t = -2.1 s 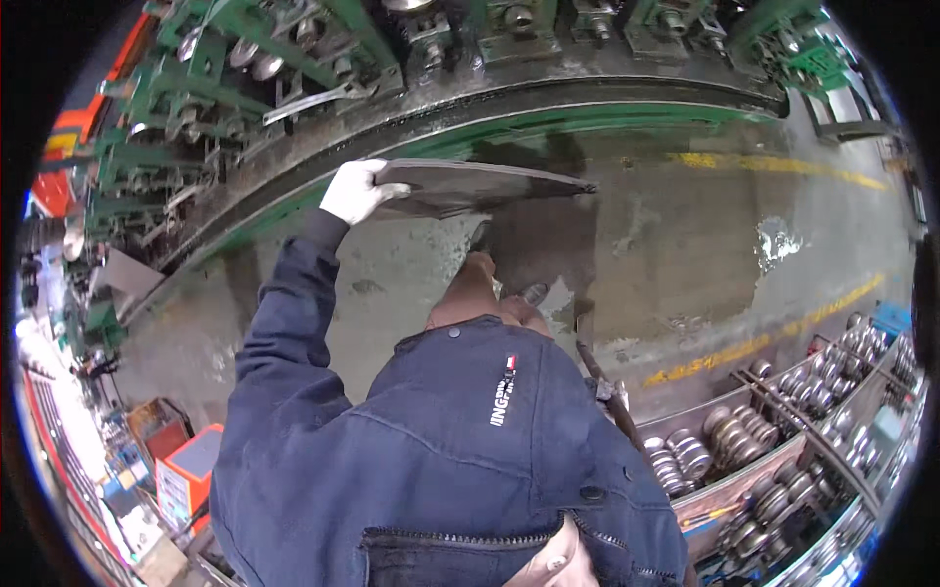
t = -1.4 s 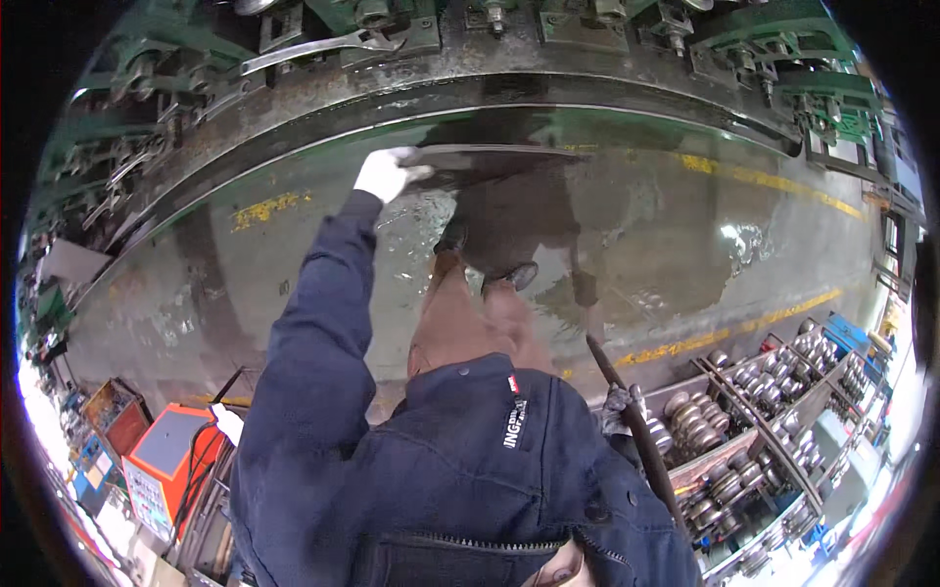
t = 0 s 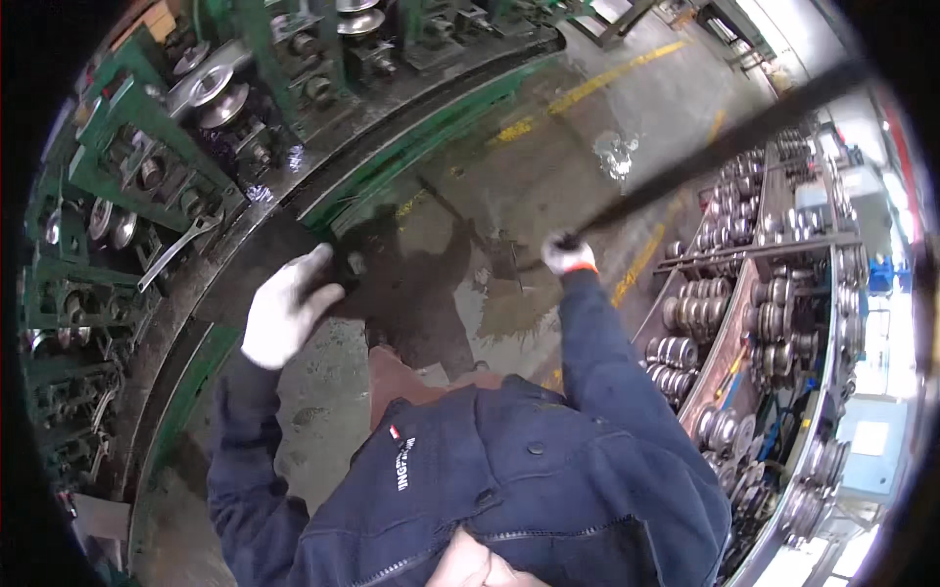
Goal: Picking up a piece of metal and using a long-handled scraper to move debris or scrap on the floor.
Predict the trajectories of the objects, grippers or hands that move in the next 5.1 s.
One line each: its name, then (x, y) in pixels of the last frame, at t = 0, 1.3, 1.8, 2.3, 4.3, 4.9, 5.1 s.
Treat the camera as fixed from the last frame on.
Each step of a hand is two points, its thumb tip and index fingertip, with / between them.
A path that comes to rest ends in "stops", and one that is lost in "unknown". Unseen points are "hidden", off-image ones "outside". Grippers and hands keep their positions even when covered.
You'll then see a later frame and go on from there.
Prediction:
long-handled metal shovel: (602, 219) (539, 399) (580, 271) (604, 248) (594, 309) (606, 230) (596, 310)
left hand: (334, 298)/(324, 256) outside (593, 466)/(582, 469) (611, 469)/(596, 478) (622, 479)/(611, 486) (635, 438)/(618, 443) (643, 515)/(626, 524)
right hand: (568, 234)/(572, 239) (515, 424)/(513, 429) (567, 298)/(567, 301) (584, 273)/(584, 278) (583, 335)/(579, 336) (594, 256)/(593, 257) (588, 350)/(587, 358)

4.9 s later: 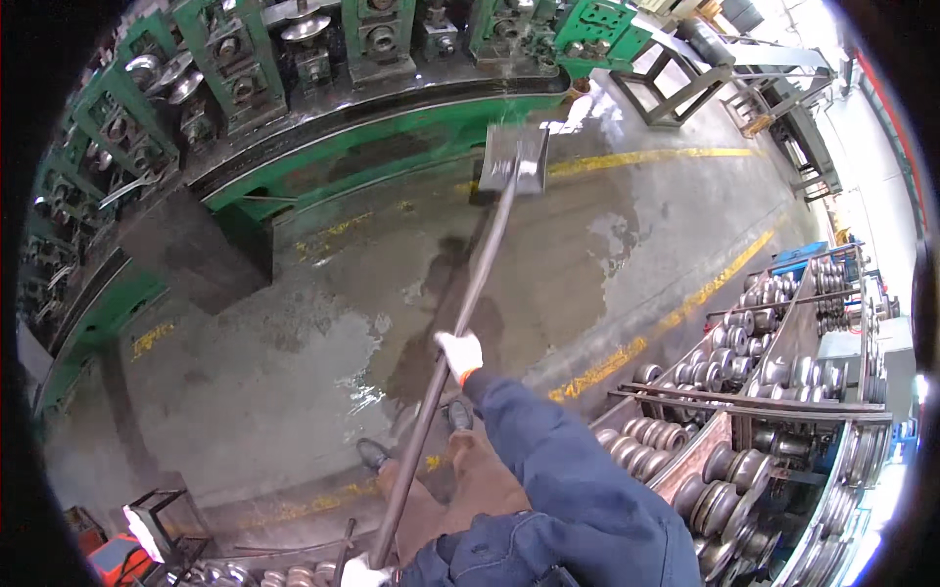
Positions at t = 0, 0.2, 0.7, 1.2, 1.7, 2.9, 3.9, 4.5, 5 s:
long-handled metal shovel: (468, 308) (434, 406) (447, 416) (485, 285) (413, 457) (445, 411) (502, 275) (441, 443) (464, 380)
left hand: (392, 571)/(377, 563) outside outside (406, 544)/(393, 536) outside outside (401, 541)/(390, 530) outside (366, 584)/(352, 580)
right hand: (439, 337)/(445, 338) (398, 446)/(399, 455) (426, 439)/(427, 439) (456, 309)/(466, 304) (379, 494)/(377, 498) (405, 451)/(402, 457) (466, 321)/(483, 317) (394, 485)/(393, 490) (432, 406)/(433, 410)

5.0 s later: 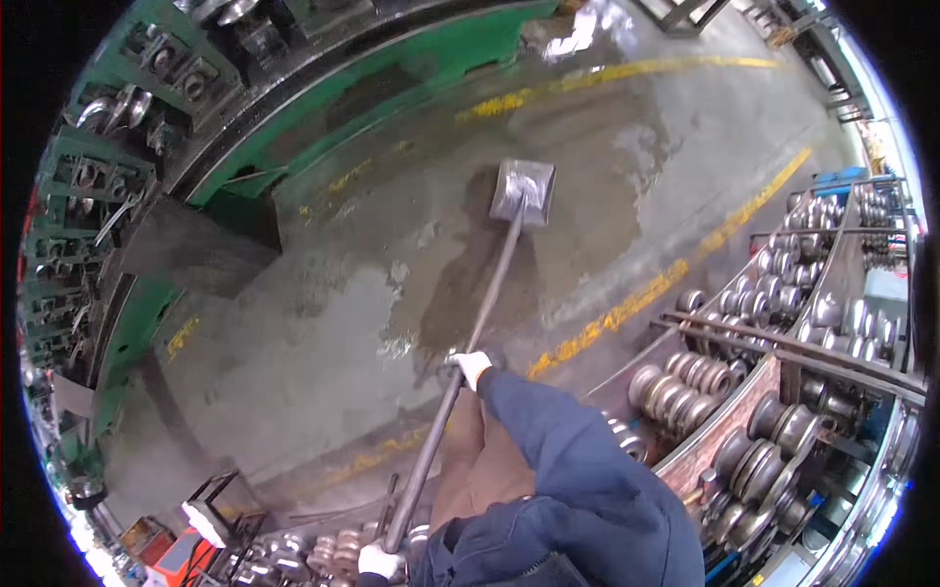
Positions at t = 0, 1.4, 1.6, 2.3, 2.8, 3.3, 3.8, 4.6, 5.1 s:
long-handled metal shovel: (479, 326) (518, 281) (530, 218) (487, 354) (521, 291) (532, 178) (477, 392) (513, 188) (484, 355)
left hand: (395, 554)/(383, 550) (434, 516)/(419, 514) (442, 498)/(429, 492) outside (431, 523)/(416, 520) (466, 490)/(452, 487) outside (463, 488)/(449, 482) outside
right hand: (448, 358)/(450, 362) (488, 310)/(490, 320) (487, 283)/(507, 282) (440, 416)/(440, 423) (490, 319)/(489, 328) (498, 245)/(517, 237) (438, 444)/(439, 449) (481, 253)/(500, 245) (446, 422)/(449, 430)

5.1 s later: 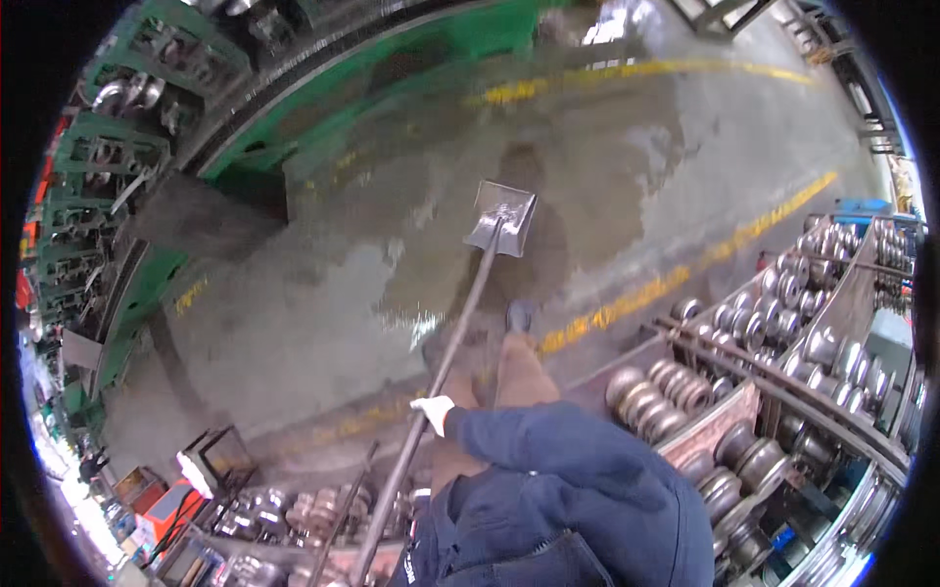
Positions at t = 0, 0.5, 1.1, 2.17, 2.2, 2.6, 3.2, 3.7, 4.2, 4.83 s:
long-handled metal shovel: (457, 340) (473, 299) (502, 195) (628, 226) (641, 219) (736, 173) (778, 142) (783, 107) (780, 103) (776, 100)
left hand: (366, 586)/(347, 582) (401, 505)/(386, 505) (425, 486)/(406, 483) (458, 518)/(437, 507) (463, 510)/(443, 498) (568, 405)/(547, 395) (726, 285)/(712, 280) (824, 237)/(811, 238) (853, 207)/(842, 214) (867, 166)/(865, 178)
right hand: (411, 399)/(413, 407) (455, 318)/(457, 320) (457, 265)/(478, 258) (562, 272)/(559, 278) (577, 264)/(573, 270) (718, 191)/(713, 200) (768, 151)/(762, 153) (775, 120)/(770, 123) (756, 110)/(756, 113) (772, 126)/(769, 127)

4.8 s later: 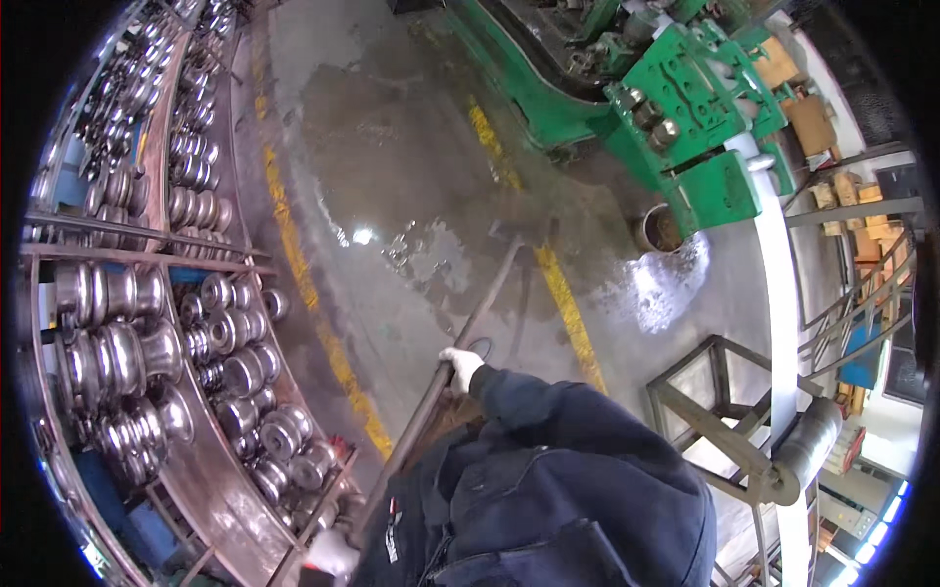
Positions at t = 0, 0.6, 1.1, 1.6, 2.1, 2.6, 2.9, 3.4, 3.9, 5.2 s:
long-handled metal shovel: (463, 340) (477, 389) (508, 349) (472, 138) (485, 208) (483, 313) (450, 185) (435, 107) (445, 285) (399, 340)
left hand: (372, 558)/(356, 550) outside (557, 547)/(540, 558) (519, 395)/(503, 404) (558, 460)/(538, 471) (552, 548)/(534, 562) (484, 382)/(473, 390) (443, 377)/(432, 382) (487, 546)/(467, 555) outside
right hand: (438, 362)/(437, 360) (461, 433)/(462, 435) (499, 375)/(500, 380) (471, 185)/(467, 187) (479, 258)/(482, 268) (478, 360)/(478, 366) (444, 213)/(442, 222) (428, 145)/(424, 151) (435, 345)/(437, 352) (386, 406)/(388, 411)

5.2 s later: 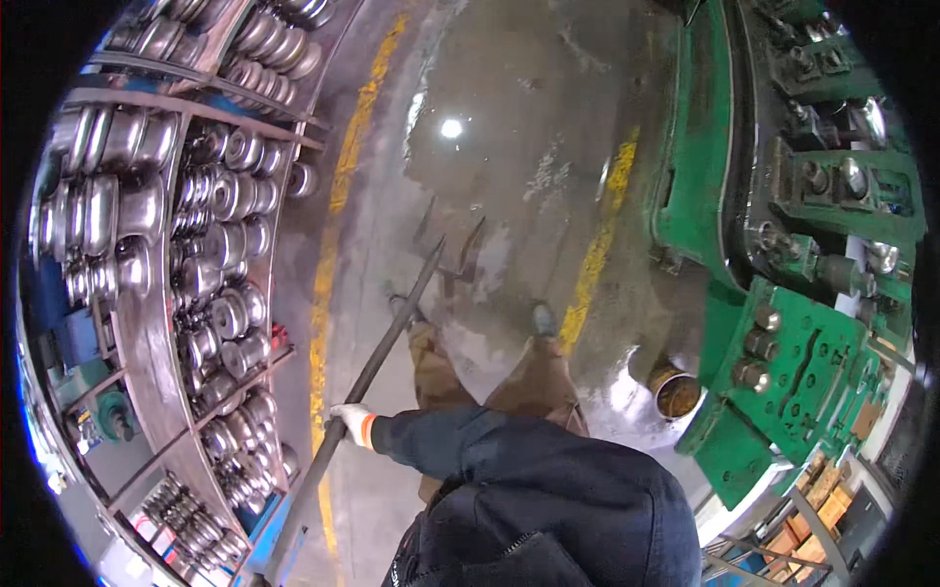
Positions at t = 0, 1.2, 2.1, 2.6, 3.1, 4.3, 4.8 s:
long-handled metal shovel: (382, 352) (356, 225) (464, 37) (366, 219) (498, 128) (467, 168) (611, 17)
left hand: outside/(266, 586) (192, 410)/(183, 399) (217, 247)/(211, 238) (157, 405)/(149, 392) (307, 296)/(295, 291) (262, 390)/(244, 380) (367, 240)/(342, 227)
right hand: (329, 406)/(328, 411) (310, 260)/(307, 263) (402, 55)/(402, 61) (301, 251)/(296, 257) (468, 143)/(466, 143) (420, 211)/(421, 205) (585, 22)/(578, 23)

